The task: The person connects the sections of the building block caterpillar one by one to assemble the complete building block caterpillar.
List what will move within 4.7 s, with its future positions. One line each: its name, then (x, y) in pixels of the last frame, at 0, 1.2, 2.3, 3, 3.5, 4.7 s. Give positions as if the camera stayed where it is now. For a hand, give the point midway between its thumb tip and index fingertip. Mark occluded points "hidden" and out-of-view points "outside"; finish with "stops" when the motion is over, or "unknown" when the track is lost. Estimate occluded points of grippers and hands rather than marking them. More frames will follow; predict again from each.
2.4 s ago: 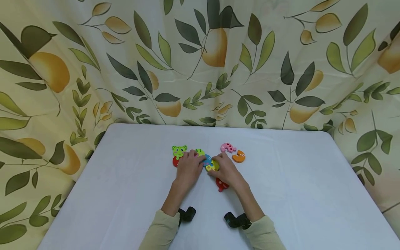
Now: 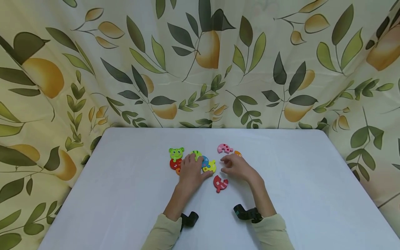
red caterpillar segment: (221, 183) (224, 171) (224, 160) (215, 159) stops
right hand: (227, 167) (229, 173) (233, 156) (225, 154) (224, 154) (224, 157)

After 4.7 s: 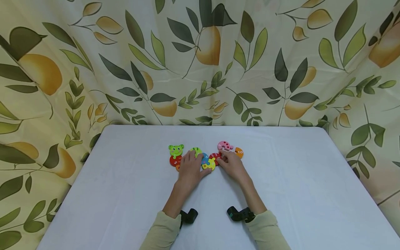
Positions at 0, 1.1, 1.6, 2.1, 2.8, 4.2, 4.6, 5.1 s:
left hand: (214, 163) (221, 167) (221, 168) (221, 167) (221, 167) (221, 167) (214, 161) (214, 162)
right hand: (224, 155) (231, 148) (231, 151) (236, 154) (231, 154) (242, 147) (244, 151) (245, 155)

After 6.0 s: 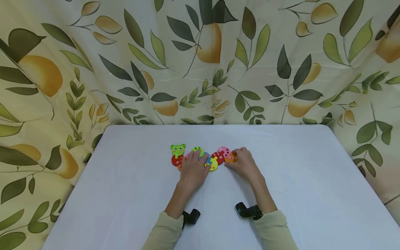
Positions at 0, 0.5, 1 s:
left hand: (216, 161) (199, 157) (193, 158)

